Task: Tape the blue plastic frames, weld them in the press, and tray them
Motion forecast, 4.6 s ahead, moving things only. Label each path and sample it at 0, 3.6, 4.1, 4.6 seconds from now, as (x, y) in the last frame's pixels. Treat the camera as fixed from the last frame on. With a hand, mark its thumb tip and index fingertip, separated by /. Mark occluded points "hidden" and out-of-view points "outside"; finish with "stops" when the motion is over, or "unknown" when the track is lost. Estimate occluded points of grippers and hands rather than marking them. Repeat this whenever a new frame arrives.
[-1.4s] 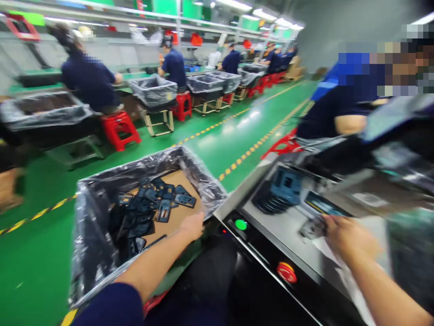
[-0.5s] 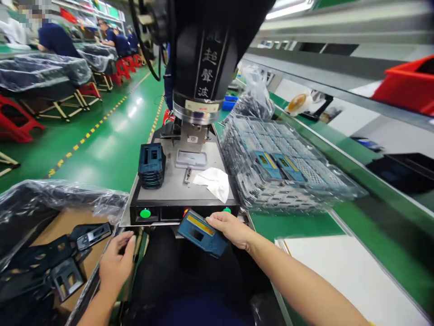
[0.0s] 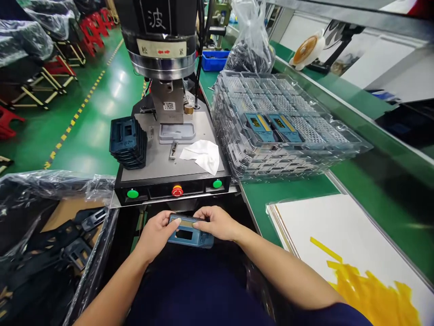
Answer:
blue plastic frame: (190, 233) (308, 128) stops
yellow tape strip: hidden hidden (226, 216) (215, 219)
right hand: (193, 225)/(194, 224) (314, 239)/(310, 235) (230, 208)/(223, 209) (218, 211)/(215, 213)

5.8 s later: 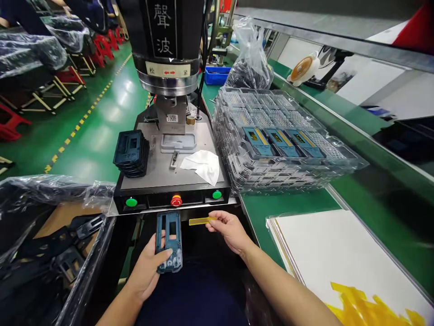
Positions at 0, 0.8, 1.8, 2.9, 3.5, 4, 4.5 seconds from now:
blue plastic frame: (169, 242) (176, 240) (181, 242) (176, 234) (182, 195) (181, 141) (177, 139)
yellow tape strip: (201, 220) (181, 229) (173, 231) (169, 234) (178, 201) (178, 145) (175, 142)
left hand: (172, 247)/(170, 232) (164, 227)/(174, 226) (170, 232)/(179, 227) (170, 234)/(174, 222) (167, 239)/(170, 228) (147, 242)/(151, 234) (136, 241)/(143, 236)
right hand: (210, 221)/(210, 216) (190, 237)/(189, 231) (185, 246)/(176, 241) (177, 266)/(180, 229) (197, 209)/(192, 182) (189, 151)/(187, 137) (185, 146)/(184, 139)

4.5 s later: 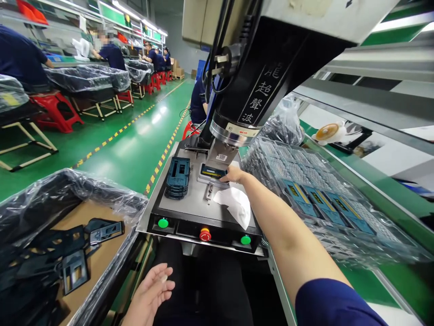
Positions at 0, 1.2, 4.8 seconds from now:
left hand: (166, 271)/(166, 265) (172, 253)/(164, 231) unknown
right hand: (220, 180)/(219, 173) (227, 227)/(226, 236) (226, 186)/(226, 182)

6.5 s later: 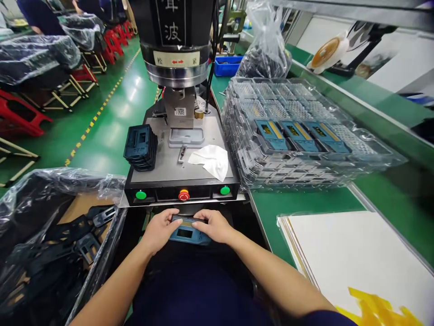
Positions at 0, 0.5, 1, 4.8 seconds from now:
blue plastic frame: (189, 232) (188, 229) (186, 235) (355, 138)
yellow tape strip: (188, 224) (184, 221) (184, 226) (356, 133)
left hand: (183, 219)/(180, 211) (188, 221)/(174, 201) (175, 215)/(173, 208) unknown
right hand: (194, 224)/(193, 222) (193, 219)/(190, 220) (192, 220)/(189, 222) (369, 304)/(375, 298)

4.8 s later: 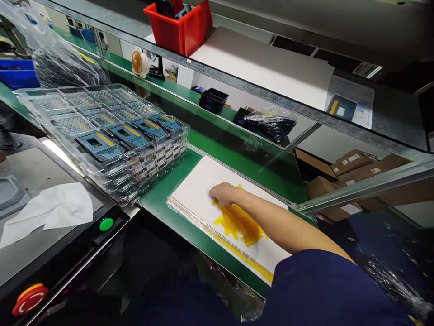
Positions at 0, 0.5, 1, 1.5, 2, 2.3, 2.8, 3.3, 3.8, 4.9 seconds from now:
yellow tape strip: hidden hidden (140, 229) outside outside outside outside outside outside outside
right hand: (219, 205)/(218, 200) (215, 198)/(213, 201) (142, 218)/(137, 214) (29, 320)/(29, 311) outside outside outside outside outside outside/(2, 316)

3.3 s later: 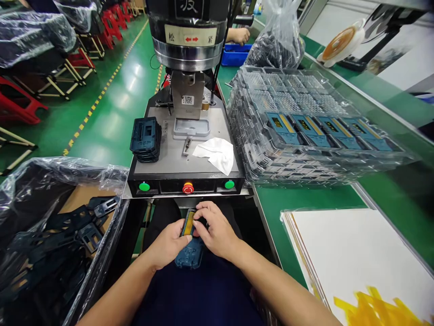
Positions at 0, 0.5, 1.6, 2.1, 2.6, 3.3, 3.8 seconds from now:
blue plastic frame: (191, 240) (191, 241) (182, 203) (198, 129) (195, 128) stops
yellow tape strip: (189, 224) (189, 227) (174, 208) (190, 132) (187, 130) (182, 128) (187, 128)
left hand: (194, 236)/(199, 225) (195, 239)/(200, 230) (181, 217)/(181, 204) (156, 217)/(160, 209) (144, 215)/(150, 211) (153, 216)/(155, 212) (162, 207)/(157, 198)
right hand: (199, 222)/(196, 220) (198, 222)/(193, 218) (198, 220)/(191, 191) (205, 141)/(202, 125) unknown

